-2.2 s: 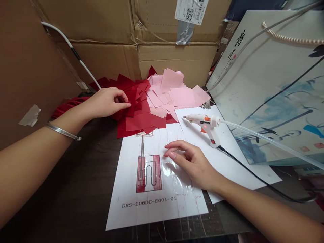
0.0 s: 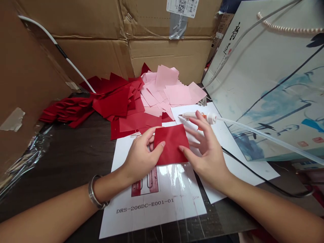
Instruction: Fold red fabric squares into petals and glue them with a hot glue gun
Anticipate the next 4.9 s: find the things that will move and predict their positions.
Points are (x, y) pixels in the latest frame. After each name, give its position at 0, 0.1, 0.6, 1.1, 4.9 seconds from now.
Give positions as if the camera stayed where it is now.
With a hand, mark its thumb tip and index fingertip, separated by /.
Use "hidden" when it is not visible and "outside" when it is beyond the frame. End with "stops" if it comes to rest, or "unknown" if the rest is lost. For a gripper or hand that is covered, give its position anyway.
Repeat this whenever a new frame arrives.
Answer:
red fabric square: (171, 144) (169, 147) (171, 147) (171, 148) (178, 149)
left hand: (166, 143)/(167, 132) (164, 143)/(164, 129) (167, 144)/(169, 138) (166, 150)/(170, 149) (170, 156)/(173, 149)
right hand: (182, 146)/(186, 122) (178, 150)/(170, 140) (174, 158)/(166, 151) (182, 151)/(171, 141) (184, 172)/(179, 171)

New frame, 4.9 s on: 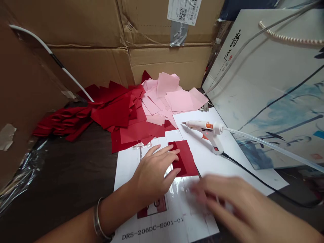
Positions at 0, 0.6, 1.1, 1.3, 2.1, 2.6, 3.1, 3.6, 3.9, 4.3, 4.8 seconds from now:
red fabric square: (184, 159) (181, 159) (180, 159) (180, 159) (180, 159) (180, 160) (181, 159) (179, 157) (176, 150) (179, 165) (179, 164)
left hand: (177, 169)/(179, 160) (176, 169)/(178, 162) (174, 169)/(178, 157) (172, 169)/(178, 157) (176, 170)/(180, 155) (175, 172)/(180, 154) (174, 172)/(180, 156) (182, 178)/(179, 153) (166, 159)/(171, 147) (168, 160)/(177, 148) (171, 154)/(171, 140)
right hand: (194, 188)/(188, 186) (187, 158)/(179, 151) (186, 159)/(176, 149) (187, 159)/(177, 149) (187, 160)/(179, 151) (189, 160)/(180, 157) (185, 165)/(179, 153) (189, 160)/(180, 153) (189, 159)/(181, 146) (188, 164)/(183, 145) (188, 156)/(187, 160)

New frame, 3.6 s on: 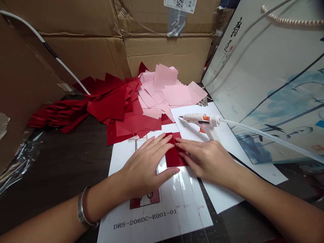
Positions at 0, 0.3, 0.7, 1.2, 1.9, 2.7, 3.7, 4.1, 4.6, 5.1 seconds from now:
red fabric square: (174, 151) (171, 143) (172, 157) (172, 156) (169, 158) (176, 156) stops
left hand: (177, 171)/(175, 146) (161, 152)/(166, 140) (161, 151)/(171, 140) (164, 146)/(165, 133) (160, 150)/(162, 134) (168, 157)/(174, 157) (174, 168)/(176, 151) (174, 168)/(176, 151) (175, 161)/(178, 150) (175, 165)/(177, 151)
right hand: (184, 153)/(175, 146) (184, 152)/(177, 139) (181, 156)/(178, 137) (181, 148)/(181, 152) (179, 165)/(170, 154) (184, 162)/(179, 156) (190, 164)/(179, 154) (187, 161)/(178, 151) (185, 159)/(174, 148) (186, 159)/(175, 148)

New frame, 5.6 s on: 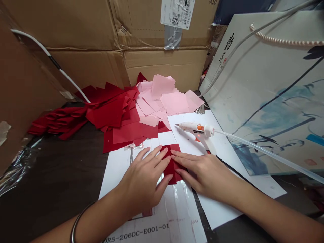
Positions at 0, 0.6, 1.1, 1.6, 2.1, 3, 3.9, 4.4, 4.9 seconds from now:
left hand: (168, 174)/(172, 160) (169, 174)/(172, 161) (170, 175)/(169, 155) (169, 175)/(167, 152) (163, 167)/(167, 153) (168, 179)/(167, 154) (155, 171)/(166, 153) (156, 169)/(168, 147) (160, 170)/(170, 149)
right hand: (181, 170)/(170, 158) (183, 170)/(174, 160) (185, 170)/(171, 164) (180, 176)/(162, 168) (182, 185)/(162, 172) (180, 182)/(162, 173) (183, 185)/(161, 174) stops

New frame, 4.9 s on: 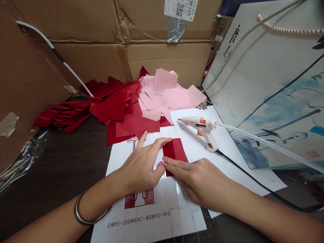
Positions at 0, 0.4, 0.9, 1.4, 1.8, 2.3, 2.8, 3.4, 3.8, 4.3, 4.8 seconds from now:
white hot glue gun: (201, 126) (201, 126) (201, 126) (201, 125) (210, 130) (210, 135) (208, 136) (207, 137) (209, 137) (210, 142) (218, 155)
left hand: (161, 161)/(172, 141) (162, 166)/(174, 148) (165, 157)/(174, 150) (173, 164)/(172, 144) (172, 164)/(172, 145) (173, 166)/(172, 146) (174, 169)/(172, 146) (173, 168)/(170, 154) (173, 167)/(171, 153) stops
right hand: (184, 178)/(162, 165) (182, 178)/(162, 166) (217, 161)/(222, 142) (197, 132)/(195, 130) (204, 137)/(205, 150) (209, 142)/(216, 155) (205, 141)/(218, 154) (204, 143)/(224, 158) (204, 144)/(228, 160) (207, 149)/(234, 165) (222, 164)/(242, 173)

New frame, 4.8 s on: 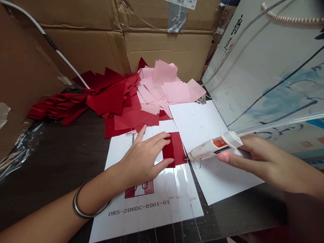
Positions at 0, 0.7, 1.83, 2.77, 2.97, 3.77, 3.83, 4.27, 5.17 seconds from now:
white hot glue gun: (217, 146) (215, 147) (211, 140) hidden hidden (208, 124) stops
right hand: (220, 155)/(238, 163) (218, 154)/(234, 163) (210, 149)/(217, 156) unknown

